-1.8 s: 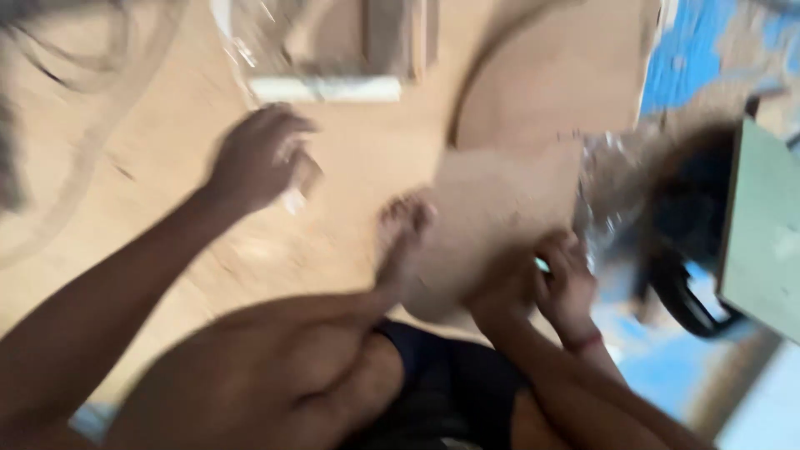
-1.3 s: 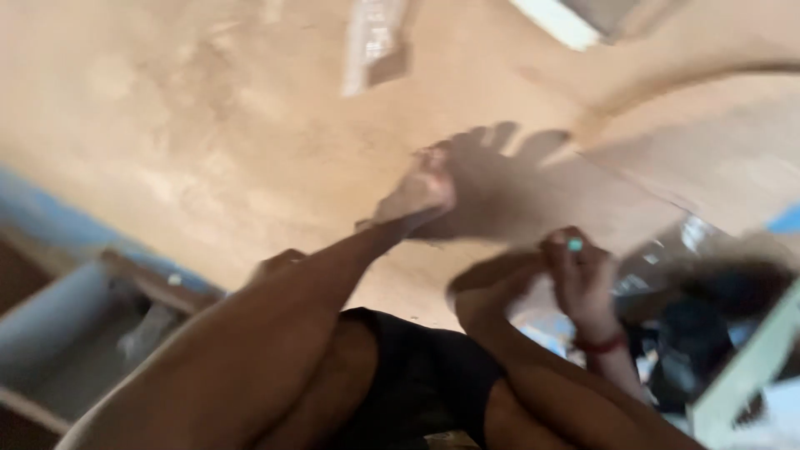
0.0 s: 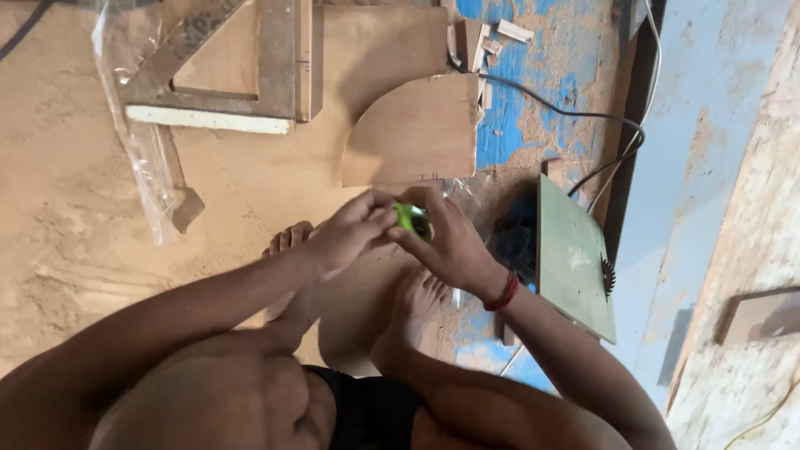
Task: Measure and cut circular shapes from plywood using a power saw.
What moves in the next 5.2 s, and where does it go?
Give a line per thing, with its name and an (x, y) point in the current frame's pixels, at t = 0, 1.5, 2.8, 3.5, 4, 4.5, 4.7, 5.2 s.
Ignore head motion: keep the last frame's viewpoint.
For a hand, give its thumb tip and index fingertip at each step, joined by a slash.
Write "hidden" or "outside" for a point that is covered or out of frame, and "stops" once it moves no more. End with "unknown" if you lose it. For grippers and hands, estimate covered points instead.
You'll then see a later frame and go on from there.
green and silver tape measure: (412, 221) (509, 189) (502, 186) (515, 195) (521, 205) (518, 193) (522, 189) (520, 177)
mint green pencil: hidden (529, 174) (526, 172) (540, 176) (550, 185) (547, 168) (561, 166) (603, 163)
left hand: (391, 216)/(397, 206) (373, 188)/(362, 191) (431, 201)/(446, 186) (429, 203)/(451, 189) (430, 209)/(449, 192) (433, 195)/(451, 190) (432, 195)/(451, 190) (425, 192)/(448, 196)
right hand: (392, 240)/(404, 196) (508, 178)/(511, 168) (506, 175)/(521, 183) (517, 185)/(537, 173) (525, 195)/(546, 197) (526, 171)/(542, 180) (531, 160)/(540, 170) (597, 152)/(575, 164)

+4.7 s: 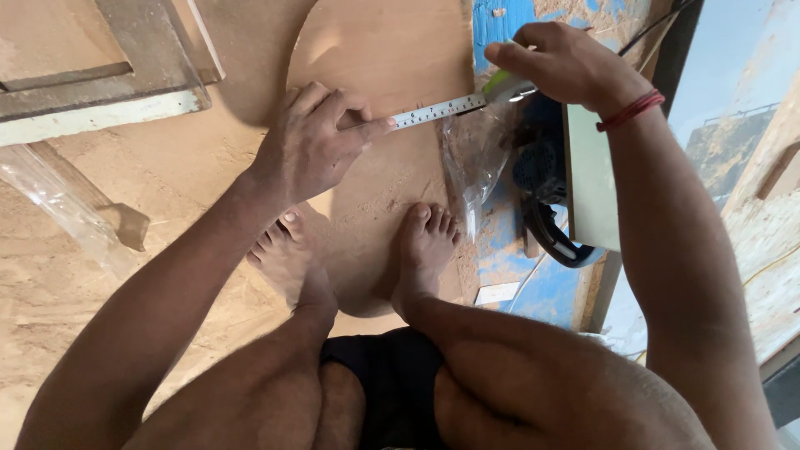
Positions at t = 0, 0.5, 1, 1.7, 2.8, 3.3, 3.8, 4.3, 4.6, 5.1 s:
green and silver tape measure: (506, 84) (502, 69) (505, 57) (507, 61) hidden (345, 253) stops
mint green pencil: (535, 54) (590, 39) (484, 100) (460, 111) (467, 317) (523, 92) (518, 55) (458, 86) (458, 84) (525, 71)
wooden triangular set square: (88, 56) (88, 56) (88, 56) (88, 56) (249, 93) (212, 54) outside outside outside outside
left hand: (367, 136)/(388, 125) (358, 133)/(388, 133) (357, 135)/(390, 133) (361, 134)/(393, 132) (272, 172)/(260, 134) (292, 176)/(252, 103) (358, 93)/(357, 32) (363, 90)/(365, 24) (361, 91)/(364, 25) (361, 96)/outside
right hand: (494, 53)/(515, 61) (579, 25)/(551, 50) (479, 92)/(465, 92) (440, 111)/(441, 102) (452, 313)/(448, 291) (493, 85)/(517, 55) (502, 40)/(487, 36) (426, 75)/(428, 67) (412, 72)/(411, 64) (511, 54)/(479, 56)

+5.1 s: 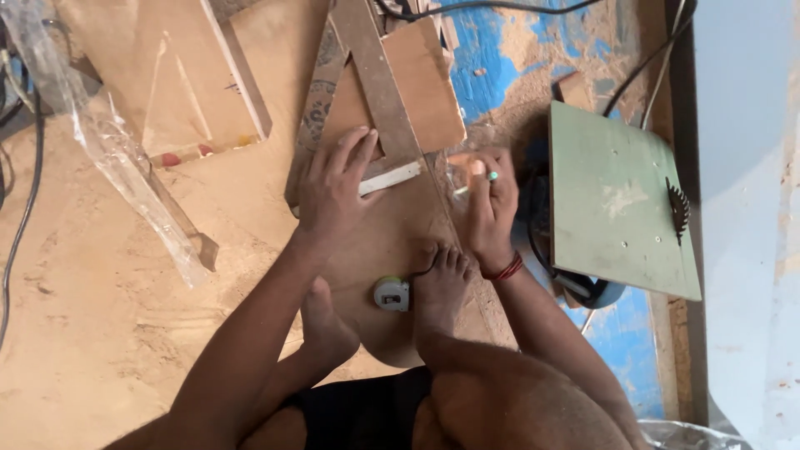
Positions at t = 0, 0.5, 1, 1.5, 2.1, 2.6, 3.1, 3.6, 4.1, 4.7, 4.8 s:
mint green pencil: (479, 183) (437, 131) (413, 83) (455, 231) (367, 250) stops
wooden triangular set square: (356, 119) (351, 122) (352, 121) (350, 114) (338, 143) (332, 134) (338, 130) (338, 128) (343, 114) (343, 125) (344, 125)
blue circular saw with green base plate: (606, 206) (606, 206) (606, 206) (606, 206) (606, 206) (606, 206) (606, 206) (606, 206) (606, 206) (586, 226) (580, 229)
left hand: (383, 191)/(372, 130) (380, 197)/(367, 127) (380, 195)/(364, 125) (381, 194)/(367, 147) (366, 215)/(359, 184) (364, 208)/(359, 176) (372, 208)/(363, 167) (371, 204)/(360, 155) (383, 189)/(357, 110) (385, 196)/(355, 99) (383, 195)/(355, 98)
right hand: (474, 167)/(454, 167) (464, 105)/(438, 121) (417, 98)/(411, 77) (456, 215)/(456, 220) (402, 221)/(410, 203) (405, 188)/(399, 185) (409, 180)/(403, 174) (409, 180)/(403, 177) (508, 296)/(489, 295) (616, 304)/(593, 283) (643, 297)/(615, 284)

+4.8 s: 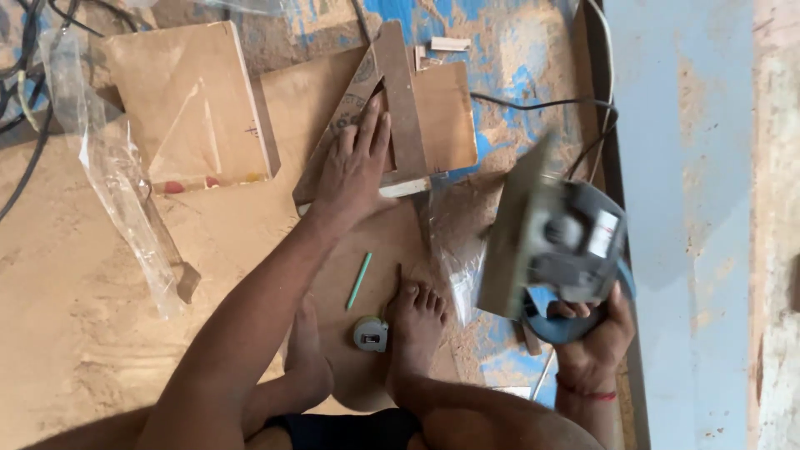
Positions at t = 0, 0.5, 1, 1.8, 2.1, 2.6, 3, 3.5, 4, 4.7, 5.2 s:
wooden triangular set square: (372, 131) (370, 119) (373, 106) (373, 99) (375, 94) (373, 97) (373, 95) (374, 98) (371, 97) stops
blue circular saw with green base plate: (560, 244) (511, 204) (499, 191) (525, 197) (516, 194) (499, 186) (499, 189) (499, 170) (495, 159) (503, 177) (495, 148)
left hand: (396, 198)/(384, 110) (386, 186)/(386, 103) (386, 182)/(387, 90) (386, 176)/(387, 80) (388, 174)/(386, 79) (388, 174)/(384, 77) (387, 172)/(385, 76) (375, 148)/(386, 79) (365, 136)/(383, 82) (386, 166)/(382, 73) (365, 126)/(382, 78)
right hand: (620, 288)/(597, 276) (546, 251)/(512, 244) (528, 233)/(496, 241) (563, 243)/(524, 233) (552, 241)/(520, 231) (528, 236)/(498, 232) (528, 245)/(497, 237) (529, 217)/(495, 224) (528, 203)/(495, 199) (534, 227)/(504, 223) (523, 197)/(488, 208)

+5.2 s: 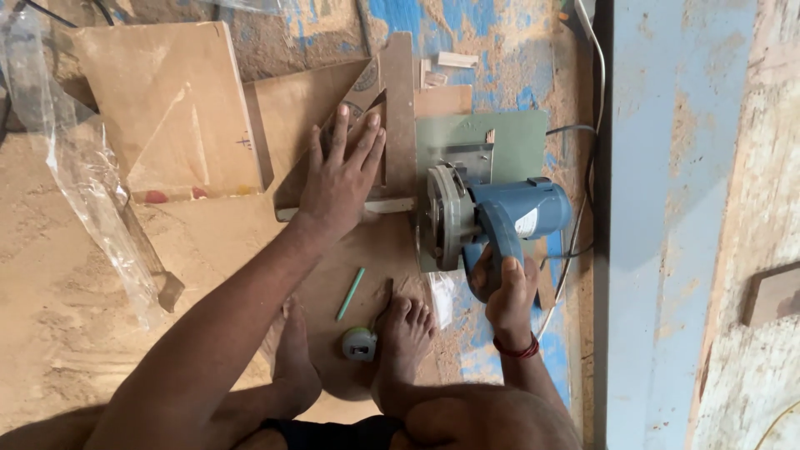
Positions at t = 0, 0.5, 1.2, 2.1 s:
blue circular saw with green base plate: (490, 202) (487, 177) (492, 137) (519, 150)
left hand: (361, 174)/(379, 130) (361, 174)/(378, 129) (361, 180)/(377, 133) (366, 200)/(371, 127)
right hand: (516, 258)/(481, 263) (517, 228)/(483, 230) (520, 181)/(488, 185) (550, 169)/(528, 168)

